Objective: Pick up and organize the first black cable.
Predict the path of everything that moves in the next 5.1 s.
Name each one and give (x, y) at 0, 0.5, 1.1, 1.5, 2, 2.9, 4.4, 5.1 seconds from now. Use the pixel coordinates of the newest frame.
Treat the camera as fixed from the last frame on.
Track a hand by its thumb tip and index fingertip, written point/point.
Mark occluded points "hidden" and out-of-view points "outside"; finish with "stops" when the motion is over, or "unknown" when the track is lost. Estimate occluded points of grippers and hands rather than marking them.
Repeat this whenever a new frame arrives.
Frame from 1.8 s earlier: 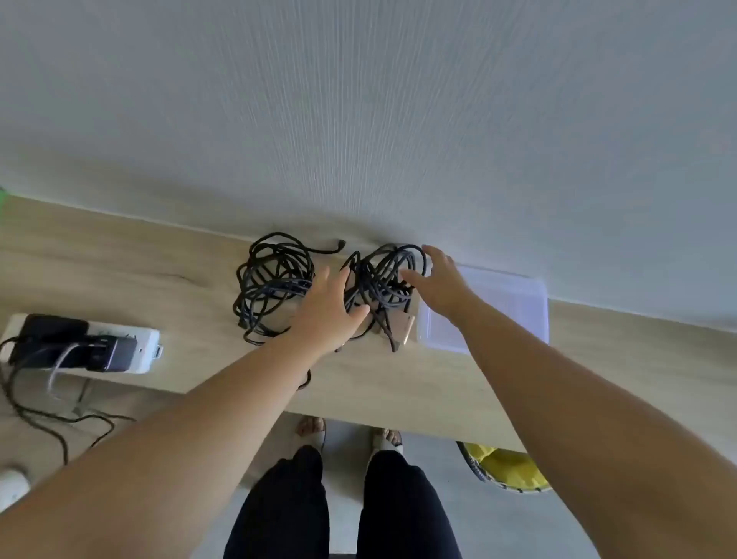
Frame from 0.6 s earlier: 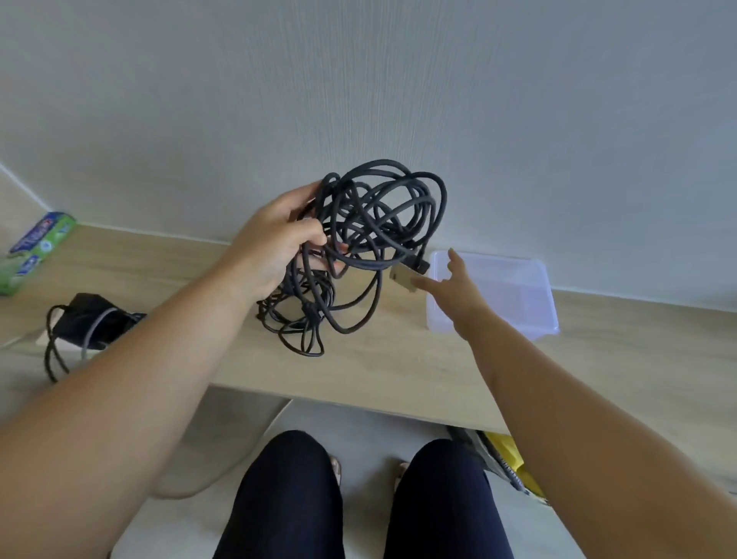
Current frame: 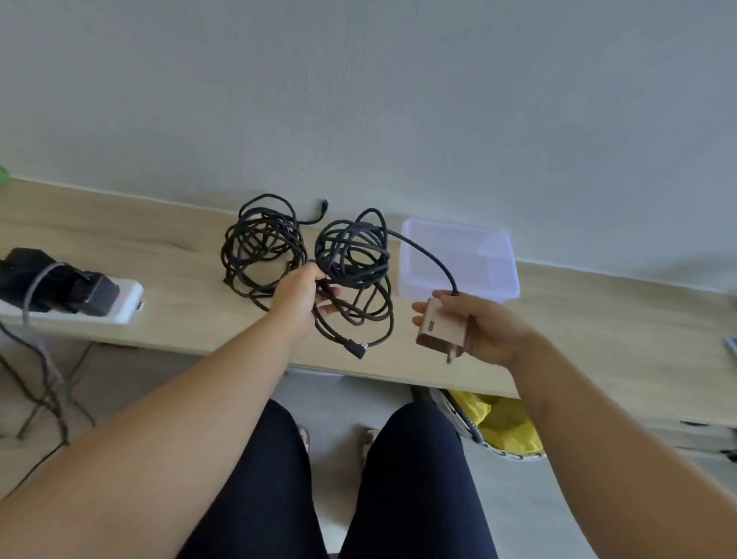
thick black cable: (354, 265) (355, 263) (321, 279) (320, 277) (332, 311) (322, 291) (401, 288) (424, 281)
rose-gold charger adapter: (442, 328) (431, 315) (442, 284) (443, 286) (440, 250) (433, 238) stops
left hand: (320, 280)/(330, 276) (337, 267)/(331, 261) (423, 286)/(421, 268) (431, 293)/(409, 282) (369, 259)/(377, 255) (310, 257)/(299, 238) (415, 210)/(409, 208) (299, 152)/(327, 172)
right hand: (435, 303)/(429, 299) (419, 305)/(426, 283) (418, 302)/(430, 277) (418, 305)/(434, 279) (431, 242)/(443, 232) (355, 269)/(356, 257) (423, 211)/(433, 206) (498, 206)/(486, 203)

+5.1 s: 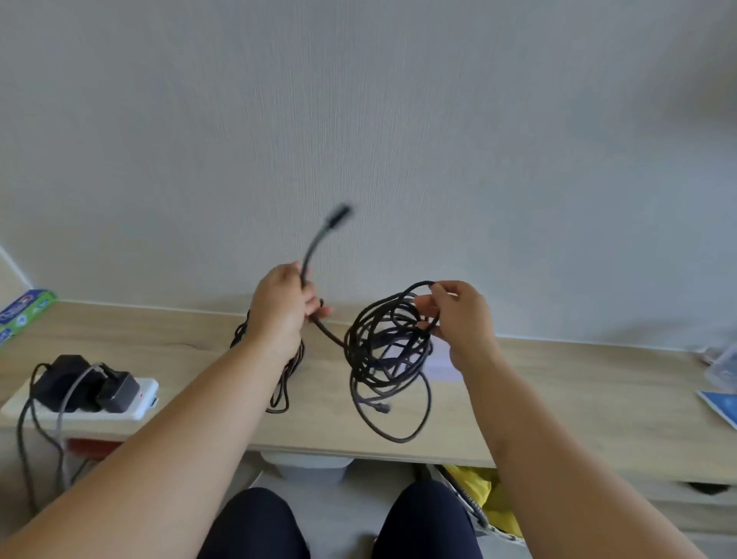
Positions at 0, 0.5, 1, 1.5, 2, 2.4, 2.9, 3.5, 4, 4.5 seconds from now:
thick black cable: (388, 343) (385, 343) (373, 319) (369, 321) (380, 313) (343, 315) (367, 332) (368, 311) (381, 346) (382, 344)
left hand: (297, 263)/(315, 274) (388, 345)/(371, 325) (355, 316)/(350, 294) (350, 307)/(354, 293) (349, 298)/(351, 291) (301, 291)/(302, 291) (337, 325)/(349, 314) (339, 300)/(346, 292) (388, 321)/(363, 317) (355, 302)/(355, 300)
right hand: (437, 287)/(430, 286) (443, 285)/(435, 288) (407, 296)/(435, 268) (383, 321)/(380, 283) (422, 286)/(417, 280) (437, 307)/(435, 297) (468, 288)/(459, 279) (390, 294)/(399, 289) (418, 283)/(412, 289) (435, 293)/(428, 297)

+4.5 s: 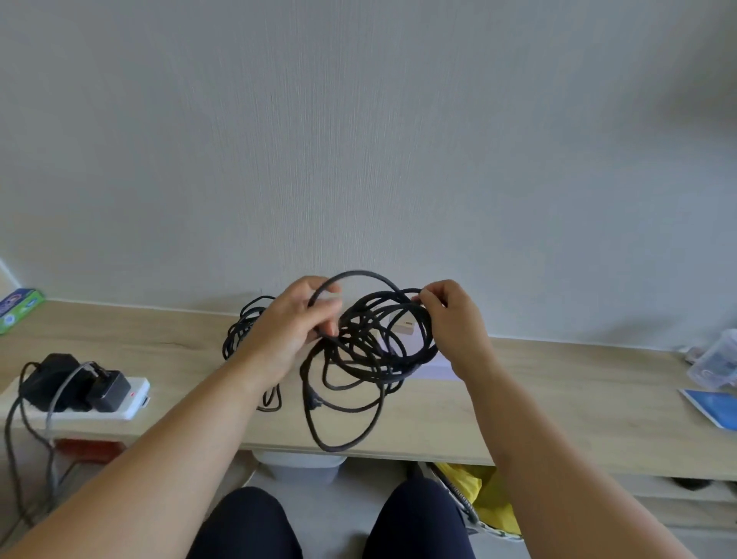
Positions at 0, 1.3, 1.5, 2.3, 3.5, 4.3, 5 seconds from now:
thick black cable: (374, 340) (368, 338) (370, 339) (401, 334) (365, 328) (362, 346) (358, 367)
left hand: (348, 299)/(348, 297) (343, 290)/(354, 308) (344, 291)/(356, 306) (270, 283)/(308, 292) (328, 296)/(336, 292) (357, 303)/(357, 276) (370, 296)/(365, 298)
right hand: (426, 291)/(420, 295) (409, 287)/(403, 283) (412, 285)/(406, 282) (462, 290)/(458, 283) (405, 299)/(419, 281) (396, 309)/(388, 310) (386, 263)/(387, 242)

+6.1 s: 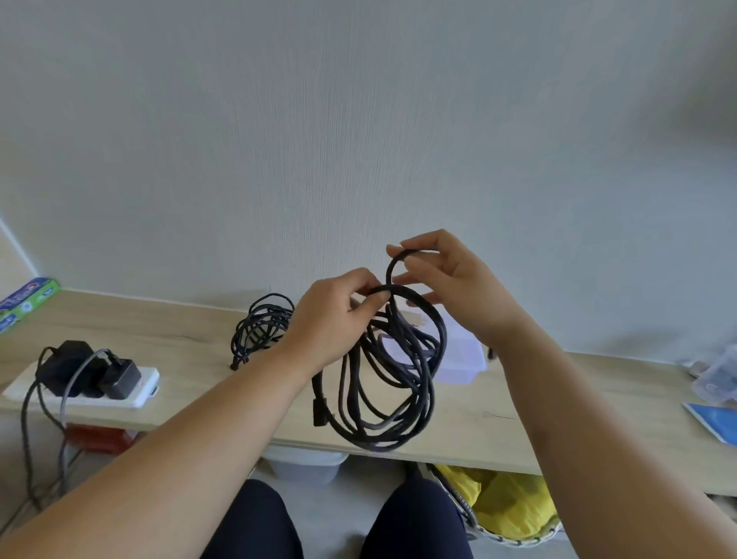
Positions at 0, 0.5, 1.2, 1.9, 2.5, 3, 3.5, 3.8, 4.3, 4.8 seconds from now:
thick black cable: (386, 363) (385, 366) (346, 337) (318, 345) (323, 323) (325, 336) (341, 371) (337, 376) (313, 367) (306, 363)
left hand: (388, 289)/(387, 292) (381, 284)/(394, 268) (308, 263)/(317, 273) (264, 284)/(277, 292) (266, 255)/(282, 259) (274, 268)/(287, 278) (374, 322)/(350, 303) (357, 330)/(362, 322) (310, 298)/(308, 311) (304, 297)/(300, 302)
right hand: (406, 261)/(401, 250) (389, 306)/(392, 277) (420, 276)/(415, 280) (471, 271)/(457, 273) (421, 324)/(431, 311) (424, 256)/(414, 264) (437, 260)/(422, 267) (449, 243)/(439, 246) (469, 300)/(475, 286) (455, 288)/(427, 303)

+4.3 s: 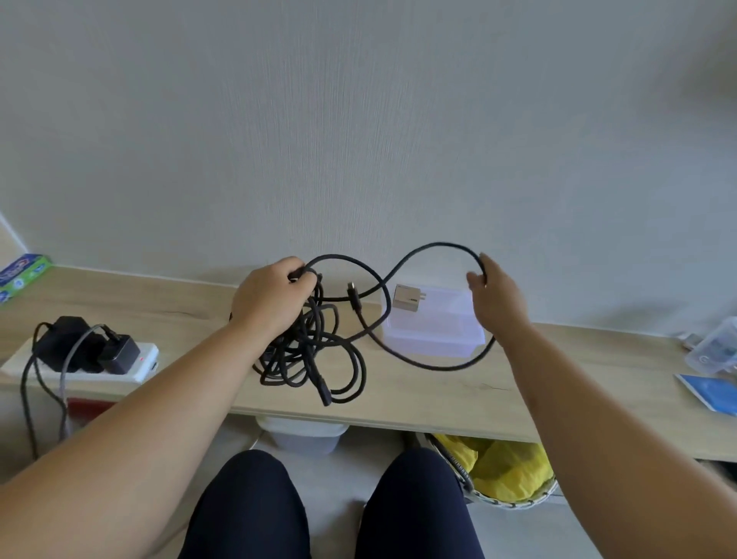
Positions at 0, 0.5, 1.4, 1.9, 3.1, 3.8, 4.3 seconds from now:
thick black cable: (313, 340) (307, 335) (342, 279) (367, 295) (362, 297) (377, 325) (348, 312)
left hand: (309, 269)/(308, 283) (303, 268)/(299, 274) (318, 245)/(332, 229) (342, 261)/(361, 246) (325, 231)/(339, 220) (350, 272)/(370, 267) (326, 265)/(344, 261)
right hand: (471, 272)/(477, 258) (458, 258)/(430, 274) (374, 263)/(367, 283) (415, 252)/(408, 249) (434, 251)/(439, 286) (444, 242)/(441, 229) (462, 250)/(458, 240)

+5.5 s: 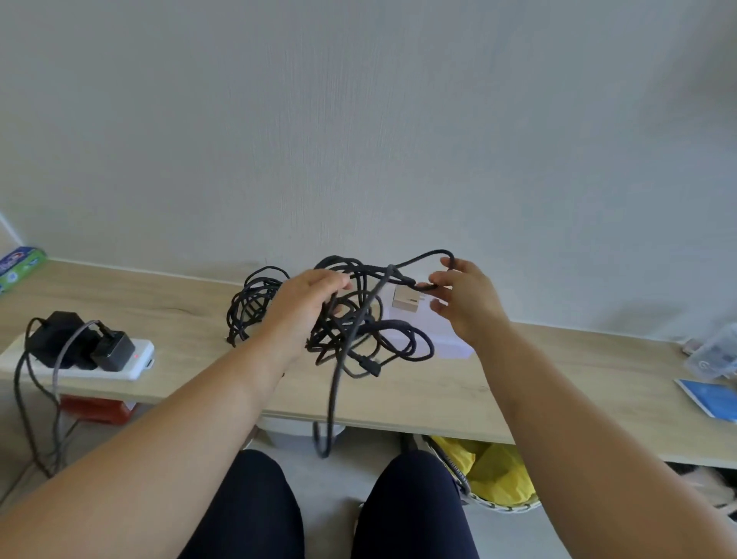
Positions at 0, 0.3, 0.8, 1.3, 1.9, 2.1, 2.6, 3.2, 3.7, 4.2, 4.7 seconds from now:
thick black cable: (357, 317) (366, 321) (357, 338) (378, 359) (356, 362) (353, 354) (357, 359) (365, 378) (342, 337) (338, 339) (358, 308)
left hand: (352, 273)/(359, 287) (354, 273)/(365, 284) (369, 270)/(379, 280) (394, 306)/(403, 315) (385, 307)/(382, 319) (357, 273)/(382, 287) (353, 271)/(379, 308) (410, 334)/(402, 351) (315, 262)/(318, 283) (325, 256)/(343, 284) (352, 246)/(364, 219)
right hand: (433, 282)/(434, 264) (436, 290)/(448, 273) (400, 304)/(400, 267) (405, 296)/(408, 286) (397, 327)/(406, 332) (401, 336)/(397, 343) (395, 272)/(431, 282) (386, 303)/(401, 327) (469, 288)/(451, 318) (432, 329)/(454, 320) (372, 271)/(378, 253)

